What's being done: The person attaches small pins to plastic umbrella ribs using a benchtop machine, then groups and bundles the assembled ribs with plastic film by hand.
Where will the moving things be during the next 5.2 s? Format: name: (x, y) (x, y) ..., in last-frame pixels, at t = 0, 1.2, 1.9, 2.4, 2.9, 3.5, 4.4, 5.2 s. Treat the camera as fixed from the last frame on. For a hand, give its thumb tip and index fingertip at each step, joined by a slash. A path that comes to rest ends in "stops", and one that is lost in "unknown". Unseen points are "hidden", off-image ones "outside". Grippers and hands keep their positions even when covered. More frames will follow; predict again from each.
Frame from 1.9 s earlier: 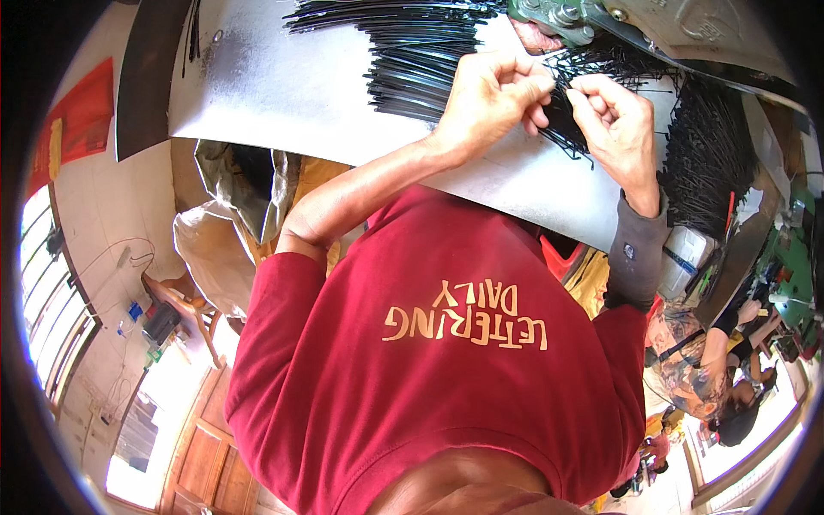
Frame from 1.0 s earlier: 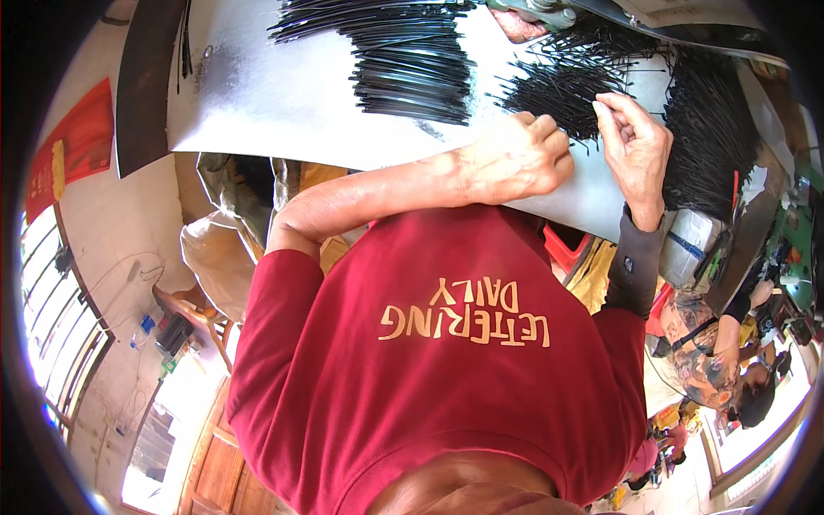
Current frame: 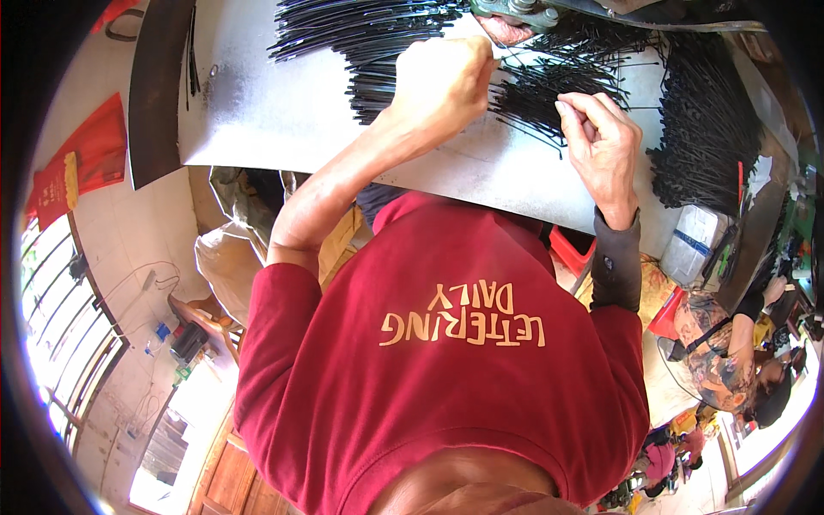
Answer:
small bunch of thin black pins: hidden hidden hidden hidden hidden hidden (503, 120) (482, 98)
left hand: (489, 64)/(478, 58) (511, 154)/(515, 167) (504, 192)/(507, 182) (511, 198)/(511, 189) (513, 197)/(513, 188) (510, 194)/(500, 190) (382, 63)/(382, 58) (377, 56)/(371, 49)
right hand: (562, 108)/(564, 100) (528, 134)/(529, 120) (520, 98)/(514, 91) (563, 88)/(571, 70) (557, 112)/(560, 95) (525, 104)/(532, 105) (520, 129)/(522, 127) (488, 116)/(483, 100)

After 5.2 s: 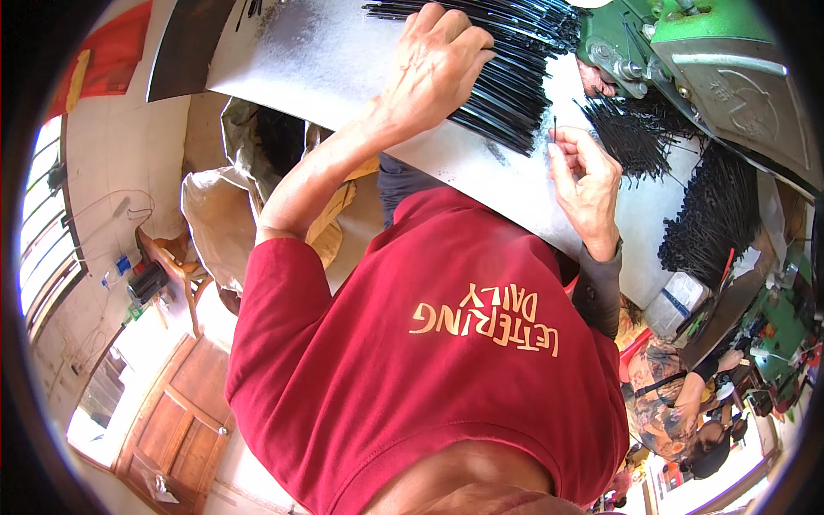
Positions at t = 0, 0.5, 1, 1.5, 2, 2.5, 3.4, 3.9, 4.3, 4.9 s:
small bunch of thin black pins: (555, 133) (549, 73) (540, 68) (532, 65) (540, 71) (548, 78) (542, 113) (565, 101) (569, 101) (572, 105)
black plastic umbrella rib: hidden hidden hidden hidden (497, 51) (489, 65) (499, 87) (497, 93) (493, 93) (487, 88)
left hand: (488, 58)/(487, 49) (500, 56)/(500, 48) (496, 57)/(497, 53) (497, 56)/(496, 53) (429, 45)/(434, 46) (474, 50)/(487, 61) (494, 74)/(510, 85) (489, 83)/(499, 99) (482, 84)/(498, 97) (477, 78)/(498, 82)
right hand: (554, 150)/(555, 134) (546, 89)/(551, 85) (535, 77)/(542, 78) (534, 71)/(536, 64) (536, 84)/(543, 83) (539, 98)/(540, 92) (537, 122)/(536, 114) (551, 112)/(552, 113) (560, 111)/(561, 112) (562, 115)/(560, 113)

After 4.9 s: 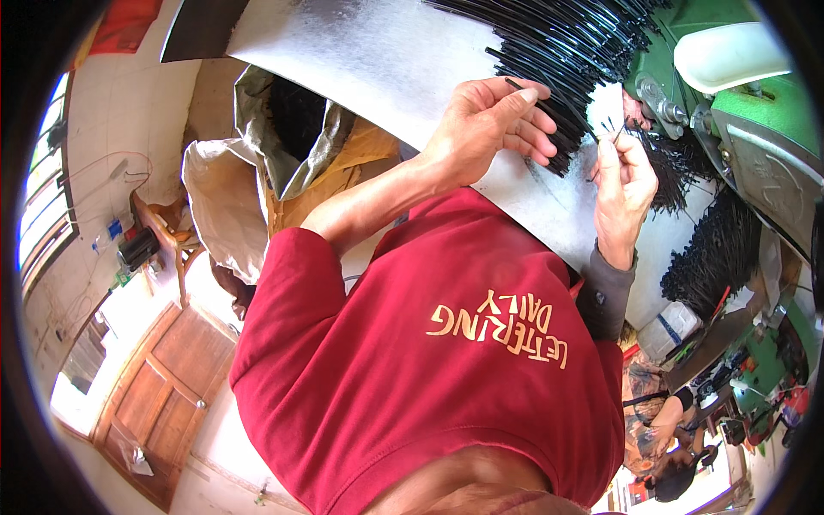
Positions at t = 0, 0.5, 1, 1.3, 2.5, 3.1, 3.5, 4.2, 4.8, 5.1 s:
small bunch of thin black pins: (612, 134) (589, 121) (598, 92) (596, 91) (600, 125) (597, 128) (597, 140) (617, 135) (575, 147) (571, 148)
black plastic umbrella rib: (538, 103) (522, 88) (484, 31) (488, 31) (493, 37) (533, 93) (532, 84) (521, 54) (509, 43) (509, 43)
black plastic umbrella rib: hidden hidden hidden hidden (517, 45) (551, 104) (560, 102) (549, 84) (546, 76) (544, 74)
left hand: (532, 92)/(547, 99) (526, 87)/(543, 96) (496, 39)/(483, 33) (508, 48)/(493, 40) (541, 64)/(549, 48) (571, 123)/(585, 106) (566, 104)/(580, 94) (560, 86)/(567, 88) (547, 62)/(562, 65) (547, 63)/(563, 66)
right hand: (601, 142)/(598, 139) (578, 132)/(579, 127) (592, 97)/(596, 98) (589, 95)/(596, 99) (580, 128)/(582, 134) (576, 143)/(576, 135) (578, 149)/(580, 150) (598, 152)/(594, 145) (574, 162)/(573, 138) (571, 159)/(567, 139)

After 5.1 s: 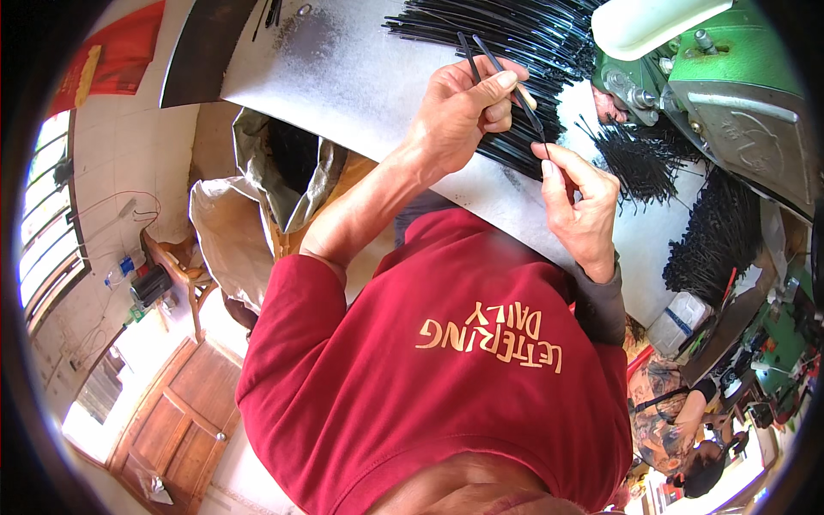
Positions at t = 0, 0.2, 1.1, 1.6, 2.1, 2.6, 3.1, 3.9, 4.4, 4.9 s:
small bunch of thin black pins: (546, 152) (544, 151) (560, 140) (538, 153) (619, 141) (619, 123) (621, 122) (650, 139) (648, 127) (645, 125)
black plastic umbrella rib: (471, 61) (481, 69) (504, 102) (487, 114) (598, 94) (595, 107) (603, 112) (636, 129) stops
black plastic umbrella rib: (509, 85) (517, 93) (534, 116) (521, 134) (606, 92) (608, 96) (613, 97) (646, 111) stops
left hand: (509, 74)/(526, 74) (520, 88)/(534, 88) (531, 122)/(543, 113) (508, 111)/(520, 136) (589, 103)/(590, 101) (586, 106)/(588, 100) (591, 108)/(599, 101) (606, 107)/(627, 93) (615, 108)/(622, 94) (614, 112)/(624, 96)
right hand: (547, 163)/(540, 144) (543, 163)/(538, 152) (580, 143)/(579, 130) (545, 166)/(546, 158) (613, 151)/(612, 140) (610, 130)/(613, 115) (611, 128)/(611, 114) (634, 122)/(632, 116) stops

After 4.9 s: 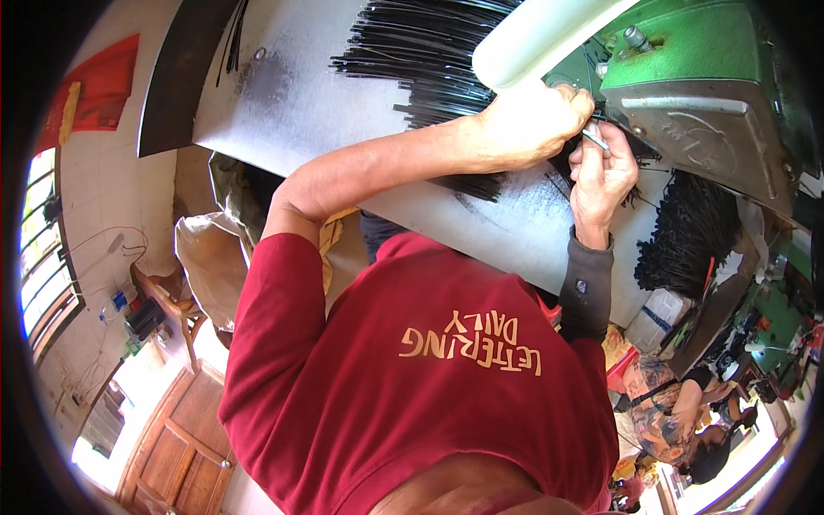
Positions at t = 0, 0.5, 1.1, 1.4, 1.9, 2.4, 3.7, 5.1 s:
small bunch of thin black pins: (599, 131) (600, 130) (592, 133) (565, 155) (570, 153) (576, 151) (596, 130) (573, 137)
black plastic umbrella rib: (592, 138) (593, 137) (590, 125) (588, 134) (545, 241) (545, 186) stops
black plastic umbrella rib: (600, 117) (601, 115) (594, 115) (591, 117) (556, 224) (566, 102) (584, 116) (570, 114)
left hand: (563, 124)/(572, 107) (563, 122)/(573, 103) (563, 120)/(567, 99) (559, 132)/(564, 120) (525, 212)/(541, 198) (573, 124)/(563, 114) (554, 117)/(559, 103) (565, 108)/(559, 104)
right hand: (588, 129)/(585, 125) (587, 128)/(586, 120) (593, 131)/(583, 120) (585, 153)/(577, 146) (582, 204)/(588, 202) (572, 158)/(574, 148) (594, 131)/(581, 124) (566, 148)/(569, 140)

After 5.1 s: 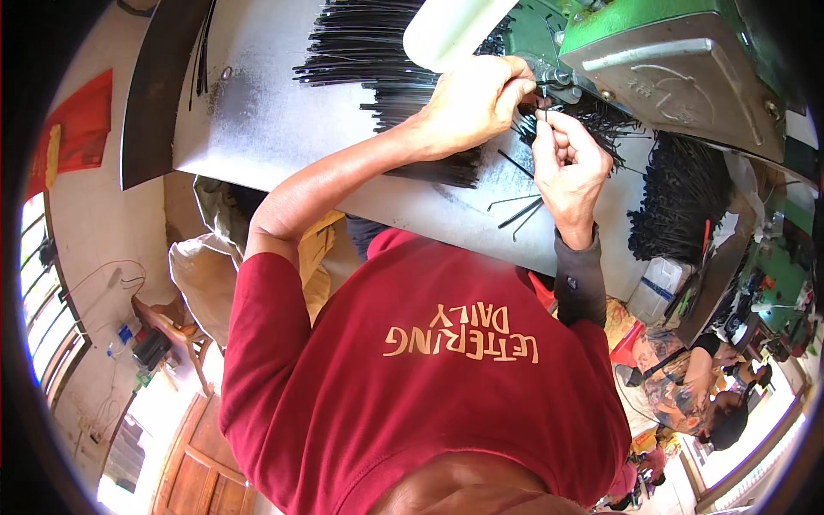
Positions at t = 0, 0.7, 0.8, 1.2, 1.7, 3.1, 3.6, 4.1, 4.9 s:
small bunch of thin black pins: (545, 113) (547, 108) (547, 107) (568, 100) (567, 96) hidden hidden hidden hidden
black plastic umbrella rib: (538, 90) (541, 85) (541, 85) hidden hidden (496, 169) (561, 140) (559, 125) (569, 127)
left hand: (532, 85)/(526, 83) (531, 91)/(531, 83) (529, 94)/(532, 85) (539, 91)/(561, 79) (544, 90)/(562, 78) (416, 64)/(424, 54) (507, 94)/(537, 71) (501, 91)/(535, 71) (512, 100)/(542, 73)
right hand: (539, 126)/(541, 117) (541, 123)/(542, 113) (541, 122)/(542, 112) (560, 108)/(560, 102) (559, 107)/(559, 99) (513, 175)/(515, 166) (539, 140)/(540, 131) (538, 122)/(540, 108) (556, 114)/(551, 107)

